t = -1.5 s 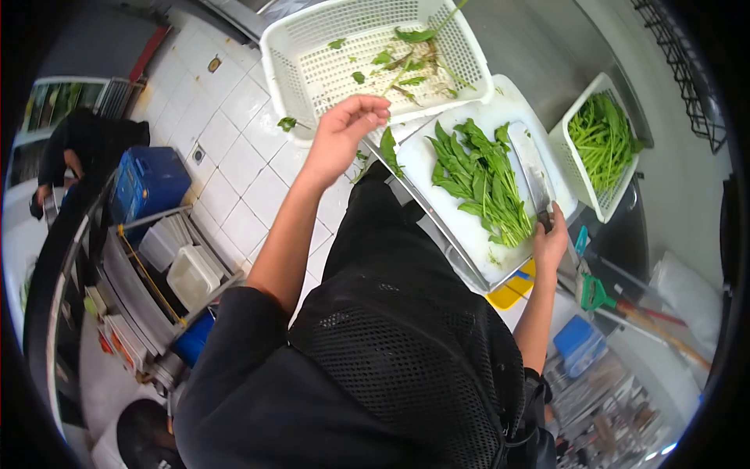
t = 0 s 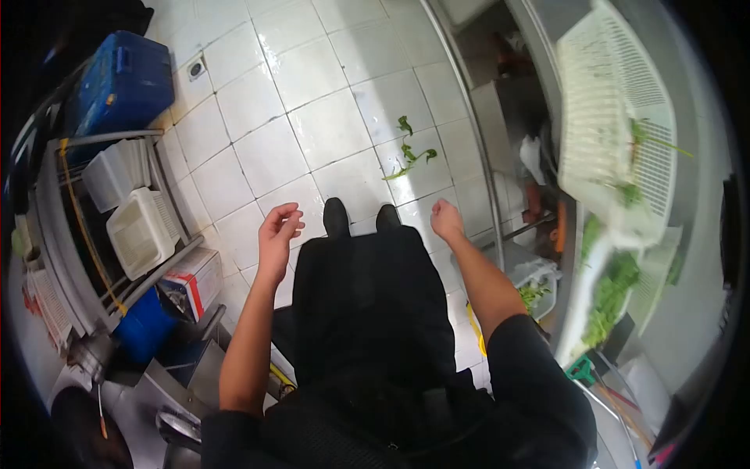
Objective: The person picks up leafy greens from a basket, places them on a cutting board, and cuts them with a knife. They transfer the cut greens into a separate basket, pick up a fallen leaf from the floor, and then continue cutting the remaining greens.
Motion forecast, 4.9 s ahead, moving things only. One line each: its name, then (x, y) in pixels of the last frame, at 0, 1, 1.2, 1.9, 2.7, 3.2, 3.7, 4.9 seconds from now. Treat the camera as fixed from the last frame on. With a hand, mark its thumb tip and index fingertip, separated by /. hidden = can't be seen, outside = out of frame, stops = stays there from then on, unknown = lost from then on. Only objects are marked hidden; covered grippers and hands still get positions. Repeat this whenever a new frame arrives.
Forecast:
small bunch of green leaf scraps: (408, 155) (409, 143) (403, 140) (400, 141) (498, 380) hidden hidden hidden
left hand: (296, 212)/(298, 204) (313, 136)/(312, 133) (317, 144)/(315, 139) (327, 141)/(325, 136) (293, 238)/(294, 232) (488, 282)/(486, 271) (667, 274)/(671, 267) (643, 367)/(653, 354)
right hand: (436, 213)/(434, 207) (414, 138)/(415, 136) (401, 130)/(402, 127) (404, 143)/(405, 135) (500, 370)/(501, 370) (523, 347)/(526, 346) (514, 361)/(514, 359) (625, 358)/(631, 354)

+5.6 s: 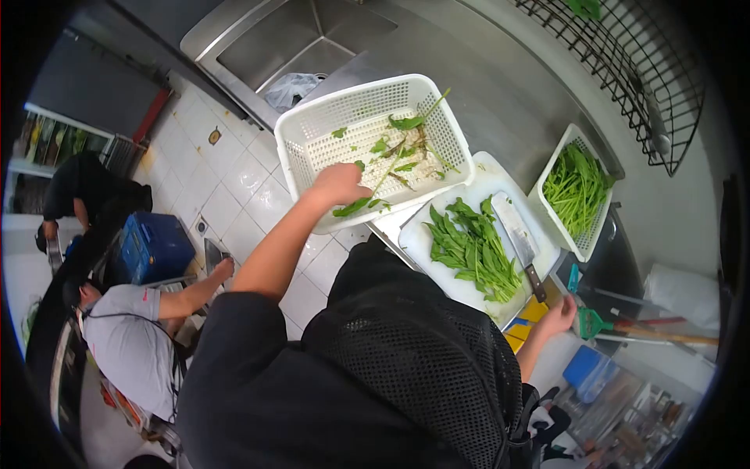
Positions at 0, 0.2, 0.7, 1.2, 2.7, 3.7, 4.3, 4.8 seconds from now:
cleaver with dark handle: (517, 238) (517, 238) (517, 238) (514, 235) (518, 309) (519, 306) (521, 301) (518, 297)
broad green leaf with stem: (355, 205) (355, 205) (353, 195) (351, 164) (517, 259) hidden hidden hidden
long green stalk with ragged leaf: (416, 120) (416, 120) (416, 120) (416, 120) (416, 120) (432, 111) (535, 116) (578, 198)
left hand: (364, 191)/(353, 180) (355, 197)/(351, 194) (356, 190)/(346, 183) (375, 152)/(376, 146) (516, 253)/(523, 255) (443, 93)/(436, 79) (527, 60)/(530, 61) (587, 119)/(598, 130)
right hand: (561, 297)/(567, 293) (558, 231)/(564, 224) (539, 228)/(544, 220) (538, 289)/(543, 275) (501, 343)/(508, 341) (491, 335)/(496, 334) (496, 333)/(499, 331) (496, 332)/(502, 331)

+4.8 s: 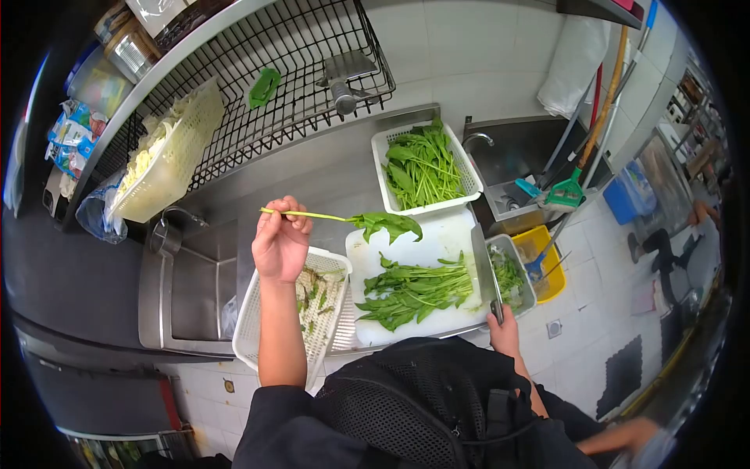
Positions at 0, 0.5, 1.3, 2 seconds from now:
cleaver with dark handle: (485, 270) (486, 269) (461, 271) (480, 265)
long green stalk with ragged leaf: (355, 220) (387, 210) (306, 287) (312, 281)
left hand: (273, 209)/(284, 203) (309, 203)/(319, 194) (284, 283)/(279, 275) (284, 317)/(276, 312)
right hand: (489, 313)/(497, 305) (490, 313)/(496, 307) (475, 233)/(477, 210) (481, 307)/(490, 298)

